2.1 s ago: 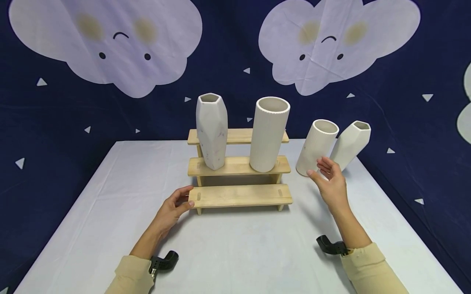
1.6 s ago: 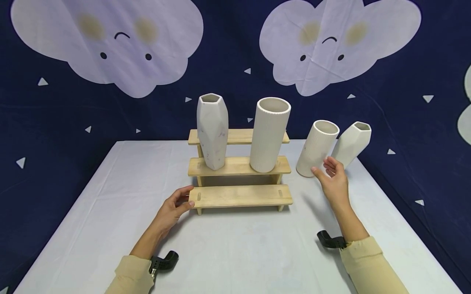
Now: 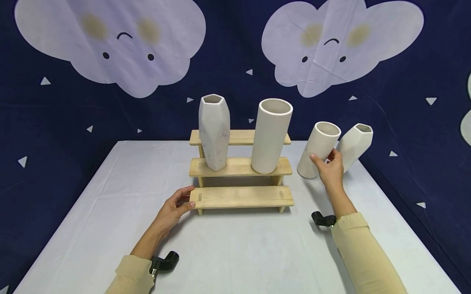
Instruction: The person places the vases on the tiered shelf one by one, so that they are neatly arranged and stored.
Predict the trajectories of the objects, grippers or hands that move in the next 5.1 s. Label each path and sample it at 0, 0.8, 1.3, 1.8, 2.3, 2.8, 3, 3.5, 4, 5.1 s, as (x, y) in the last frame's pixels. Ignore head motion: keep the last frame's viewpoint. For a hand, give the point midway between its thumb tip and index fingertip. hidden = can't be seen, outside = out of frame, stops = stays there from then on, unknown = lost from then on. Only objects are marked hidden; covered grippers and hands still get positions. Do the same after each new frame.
white ribbed cylindrical vase: (319, 150) (318, 150) (319, 150) (319, 150) (319, 150) (319, 151) (320, 153) (323, 156) (325, 161) (314, 175)
right hand: (323, 151) (321, 149) (320, 149) (319, 149) (319, 149) (319, 150) (320, 151) (322, 156) (323, 163) (311, 177)

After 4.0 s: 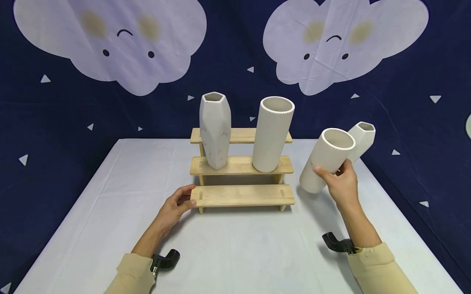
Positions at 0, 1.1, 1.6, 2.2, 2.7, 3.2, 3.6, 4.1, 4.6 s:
white ribbed cylindrical vase: (327, 160) (315, 174) (295, 176) (270, 175) (251, 173) (235, 173) (227, 173) (221, 172) (218, 170)
right hand: (325, 161) (312, 176) (293, 180) (267, 180) (249, 177) (234, 178) (227, 177) (222, 175) (219, 173)

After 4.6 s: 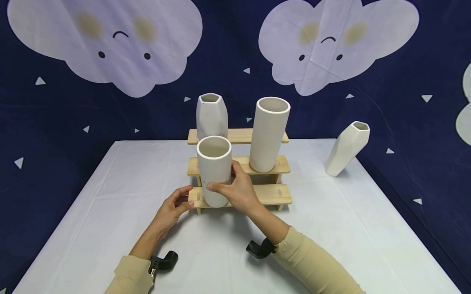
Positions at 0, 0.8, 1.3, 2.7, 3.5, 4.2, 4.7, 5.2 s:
right hand: (216, 173) (214, 172) (214, 172) (252, 179) (291, 180) (325, 169) (349, 162) (360, 155)

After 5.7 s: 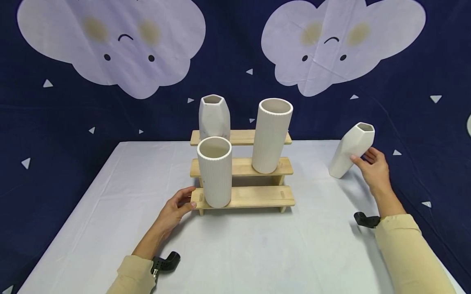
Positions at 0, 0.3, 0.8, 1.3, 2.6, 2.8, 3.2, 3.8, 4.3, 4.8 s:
white faceted vase: (352, 150) (352, 150) (352, 150) (353, 151) (353, 152) (352, 153) (351, 156) (348, 161) (340, 168) (330, 171)
right hand: (363, 150) (359, 149) (357, 148) (357, 150) (355, 152) (354, 153) (353, 155) (350, 162) (340, 169) (331, 173)

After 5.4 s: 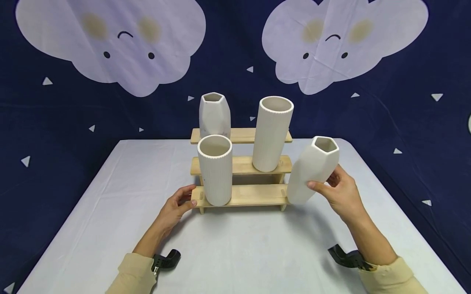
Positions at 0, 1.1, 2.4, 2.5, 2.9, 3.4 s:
white faceted vase: (313, 170) (281, 168) (274, 169) stops
right hand: (313, 172) (283, 169) (276, 172) stops

